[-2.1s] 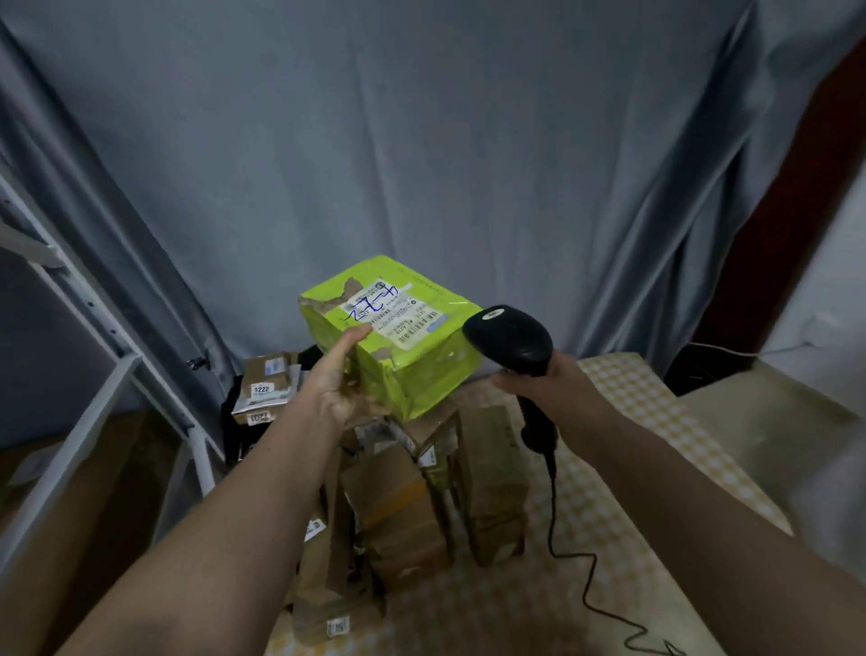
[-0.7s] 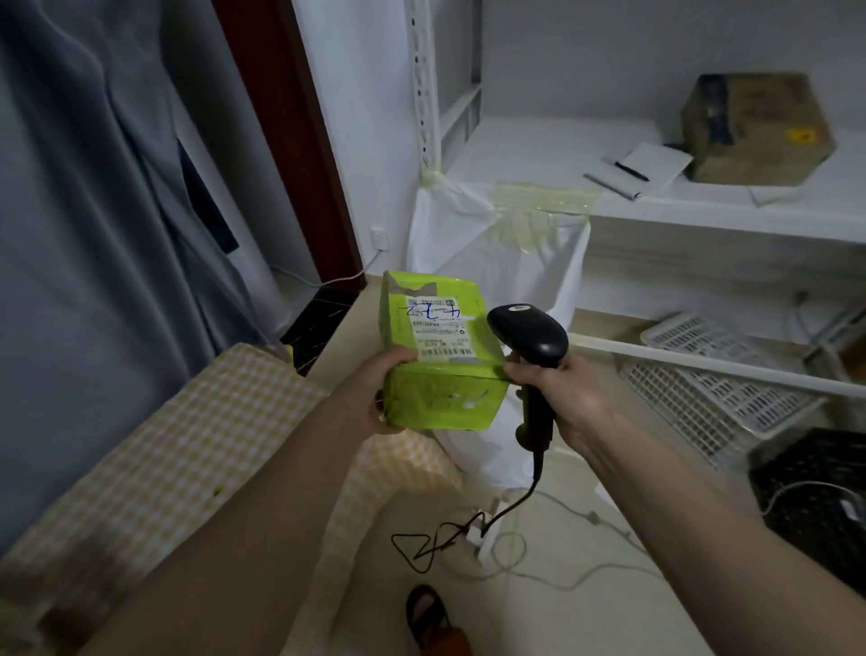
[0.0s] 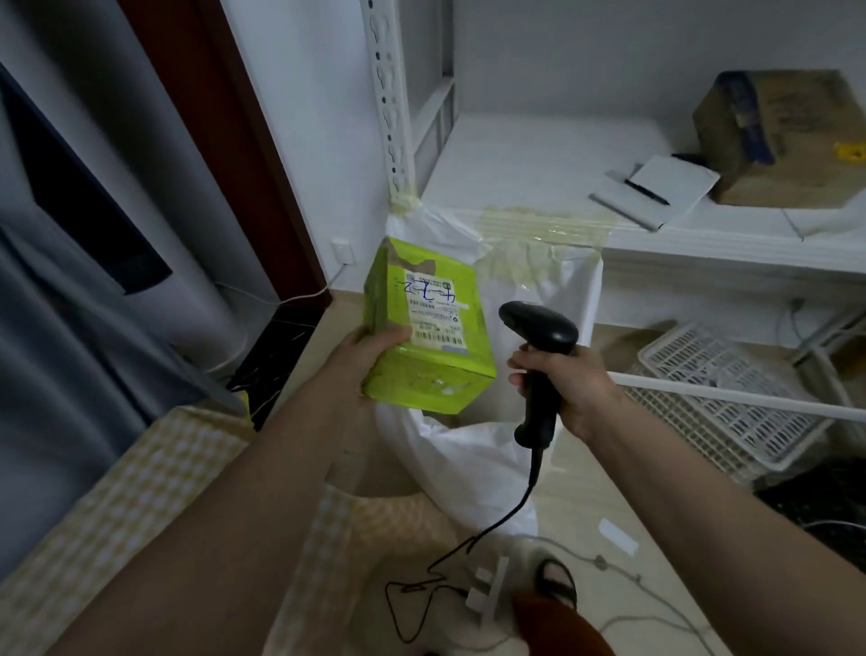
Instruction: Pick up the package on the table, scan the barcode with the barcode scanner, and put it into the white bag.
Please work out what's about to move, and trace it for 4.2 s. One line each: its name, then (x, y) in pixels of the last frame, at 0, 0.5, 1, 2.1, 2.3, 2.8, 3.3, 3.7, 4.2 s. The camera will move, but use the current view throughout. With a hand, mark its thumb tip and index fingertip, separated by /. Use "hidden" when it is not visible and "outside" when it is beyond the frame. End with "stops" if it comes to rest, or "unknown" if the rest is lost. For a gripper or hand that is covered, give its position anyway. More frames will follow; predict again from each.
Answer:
lime green package: (428, 327) (479, 272) (481, 355) (524, 412) (524, 412) hidden hidden hidden hidden
black barcode scanner: (541, 363) (520, 284) (530, 311) (467, 311) (438, 323) outside outside outside outside
left hand: (415, 334)/(409, 330) (484, 278)/(445, 285) (492, 373)/(439, 348) (439, 355)/(430, 352) (391, 368)/(378, 382) outside unknown
right hand: (511, 360)/(519, 353) (500, 287)/(501, 283) (515, 310)/(517, 310) (450, 317)/(451, 318) (418, 330)/(417, 333) outside outside outside outside

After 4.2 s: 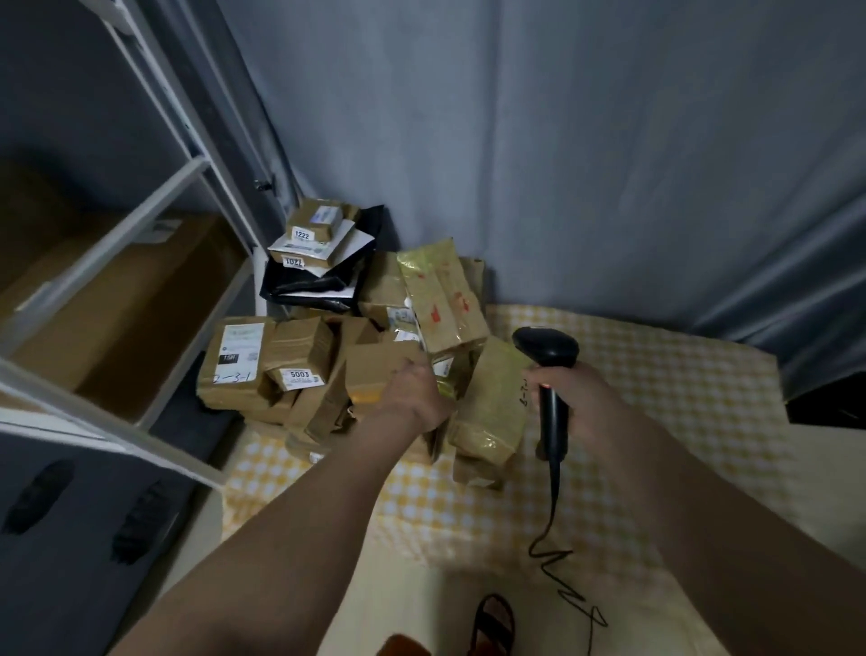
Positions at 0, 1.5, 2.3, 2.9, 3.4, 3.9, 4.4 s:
black barcode scanner: (551, 379) (523, 339) (553, 304) (536, 277) (530, 288) (516, 279) (490, 256)
taped brown box labeled 010: (441, 296) (433, 278) (474, 253) (458, 245) (458, 254) (437, 255) (422, 259)
left hand: (458, 404)/(426, 360) (450, 275)/(394, 291) (450, 294)/(452, 217) (398, 267)/(420, 186) (446, 229)/(450, 257) (441, 287)/(434, 281) (429, 283)/(406, 254)
right hand: (520, 382)/(524, 379) (499, 324)/(504, 328) (538, 280)/(536, 286) (506, 262)/(511, 265) (487, 299)/(499, 289) (475, 281)/(487, 283) (462, 238)/(464, 249)

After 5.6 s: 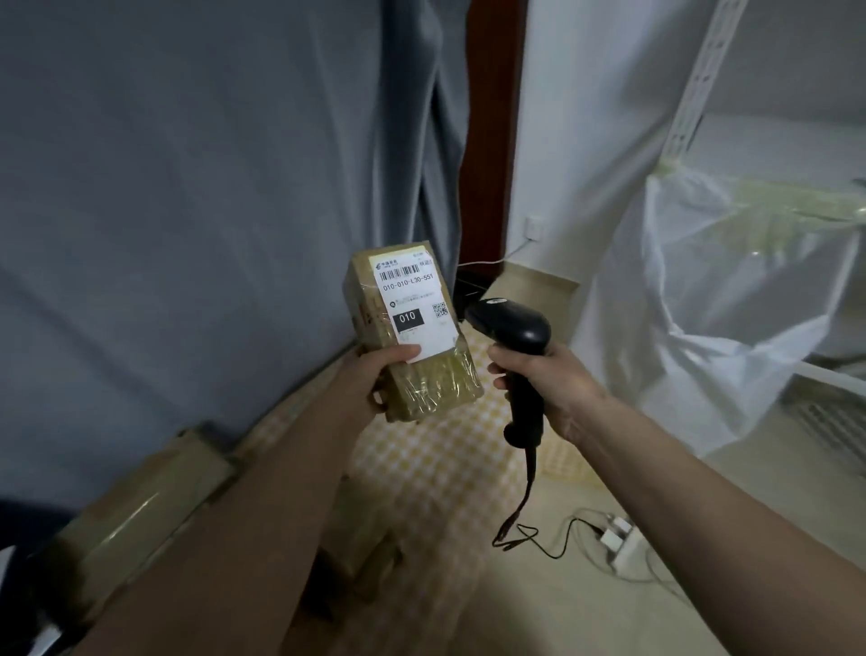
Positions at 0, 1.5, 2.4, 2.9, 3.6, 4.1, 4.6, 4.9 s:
black barcode scanner: (520, 360) outside (821, 265) (827, 278) (785, 262) (739, 275) (660, 376) (563, 420)
taped brown box labeled 010: (411, 330) (753, 275) (676, 323) (689, 355) (689, 355) hidden hidden hidden
left hand: (421, 354)/(412, 345) (811, 242)/(773, 260) (730, 269)/(714, 278) (732, 290)/(687, 291) (706, 270)/(687, 269) (641, 286)/(638, 295) (565, 426)/(554, 440) (485, 518)/(488, 543)
right hand: (486, 355)/(490, 350) (839, 260)/(834, 261) (801, 259)/(803, 260) (806, 274)/(812, 272) (761, 259)/(764, 255) (714, 277)/(717, 271) (636, 385)/(641, 382) (547, 445)/(544, 437)

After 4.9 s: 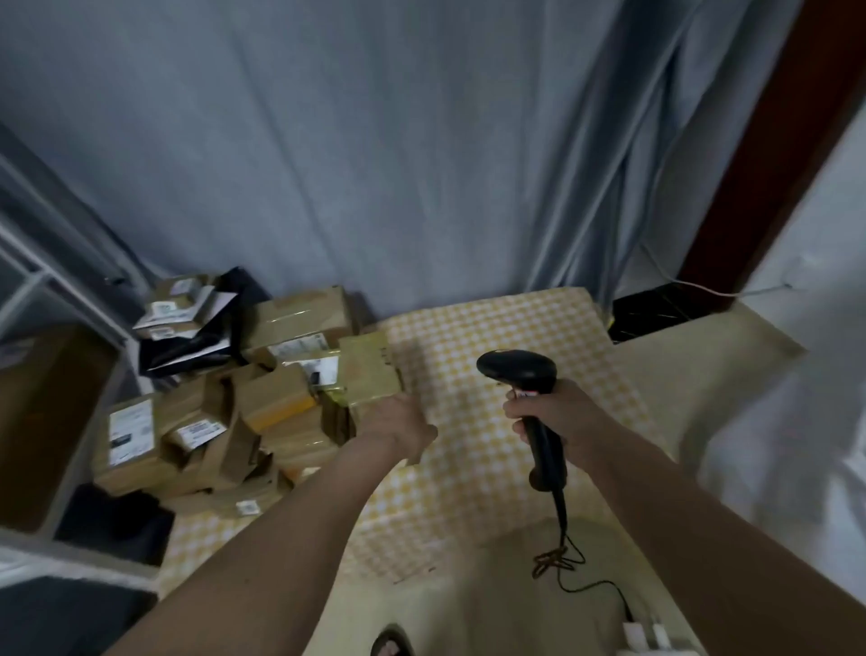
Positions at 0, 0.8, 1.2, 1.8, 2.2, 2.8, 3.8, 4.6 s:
black barcode scanner: (533, 406) (400, 369) (408, 354) (392, 325) (315, 310) (186, 299) (107, 318) (406, 387)
yellow-taped box labeled 220: (369, 372) (369, 372) (371, 371) (344, 360) (249, 316) (170, 330) (121, 328) (354, 354)
left hand: (428, 435)/(417, 451) (333, 396)/(322, 385) (390, 379)/(339, 359) (356, 337)/(314, 346) (226, 321)/(249, 326) (164, 351)/(165, 334) (110, 354)/(107, 340) (331, 380)/(337, 377)
right hand: (503, 414)/(505, 406) (379, 376)/(384, 373) (389, 364)/(391, 362) (369, 333)/(372, 331) (287, 309)/(295, 311) (153, 313)/(165, 308) (79, 334)/(93, 331) (371, 392)/(393, 392)

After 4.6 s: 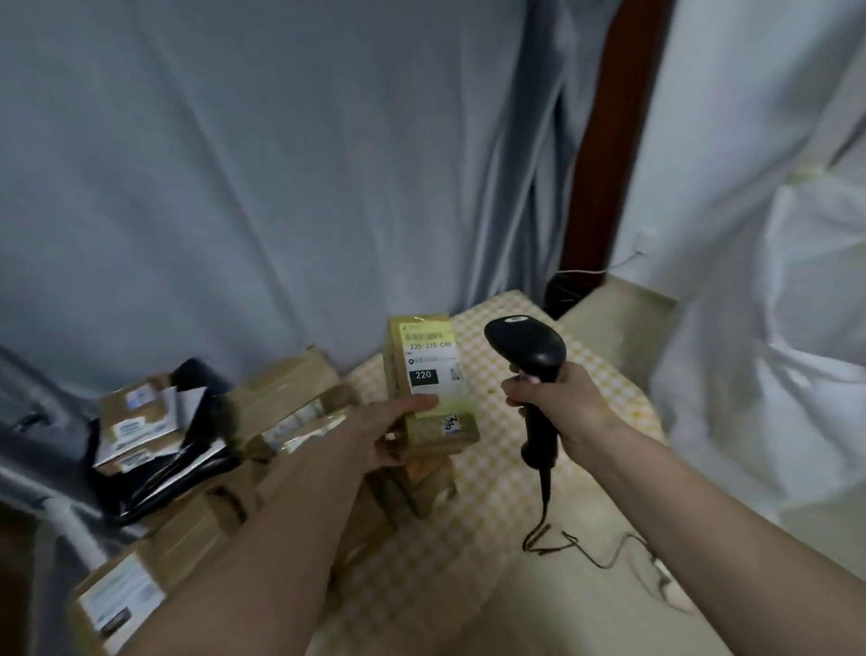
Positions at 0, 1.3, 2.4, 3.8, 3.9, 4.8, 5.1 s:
black barcode scanner: (534, 379) outside outside (787, 298) (772, 323) (617, 521) (508, 470)
yellow-taped box labeled 220: (430, 383) outside (852, 296) hidden hidden hidden hidden
left hand: (443, 407)/(431, 408) outside/(851, 323) outside/(797, 317) (695, 365)/(676, 365) (679, 411)/(654, 409) outside outside
right hand: (506, 396)/(515, 392) outside outside (788, 317)/(780, 313) (778, 346)/(766, 342) (619, 562)/(602, 546) (506, 504)/(496, 493)

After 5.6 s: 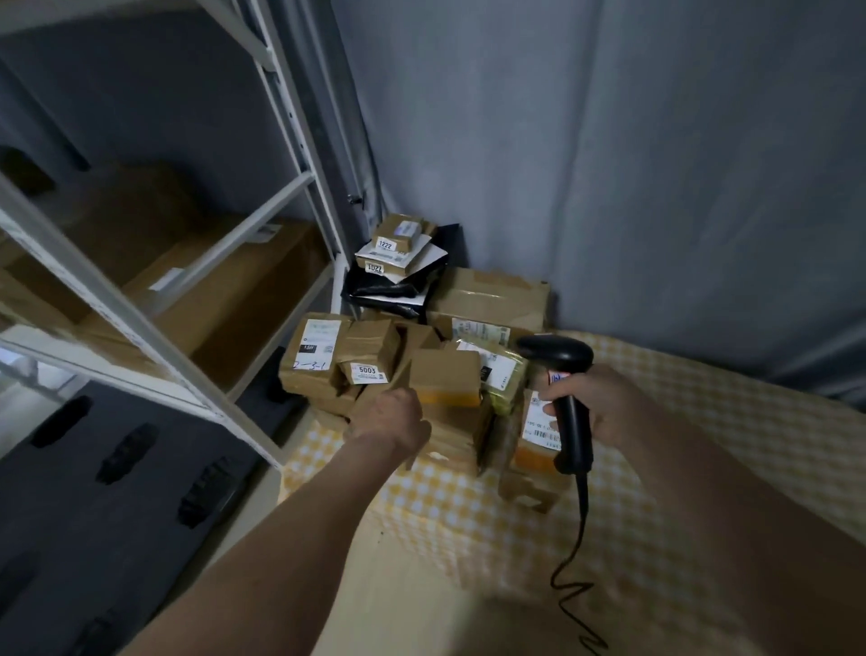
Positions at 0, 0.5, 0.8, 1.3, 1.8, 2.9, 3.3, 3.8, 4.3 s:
black barcode scanner: (566, 392) (578, 296) (572, 298) (561, 308) (598, 292) (736, 311) (711, 361) (689, 364) (615, 304)
long flat cardboard box: (490, 308) (490, 308) (493, 301) (494, 312) (526, 299) (604, 340) (579, 368) (565, 367) (531, 307)
left hand: (419, 416)/(416, 408) (465, 320)/(459, 301) (475, 301)/(467, 280) (488, 302)/(450, 275) (514, 300)/(495, 262) (621, 294)/(550, 307) (564, 315)/(521, 293) (513, 383)/(530, 300) (490, 322)/(511, 252)
right hand: (539, 402)/(539, 389) (556, 296)/(558, 295) (552, 300)/(557, 298) (542, 307)/(544, 307) (579, 295)/(582, 288) (705, 317)/(703, 299) (682, 362)/(685, 351) (661, 367)/(657, 356) (612, 336)/(621, 325)

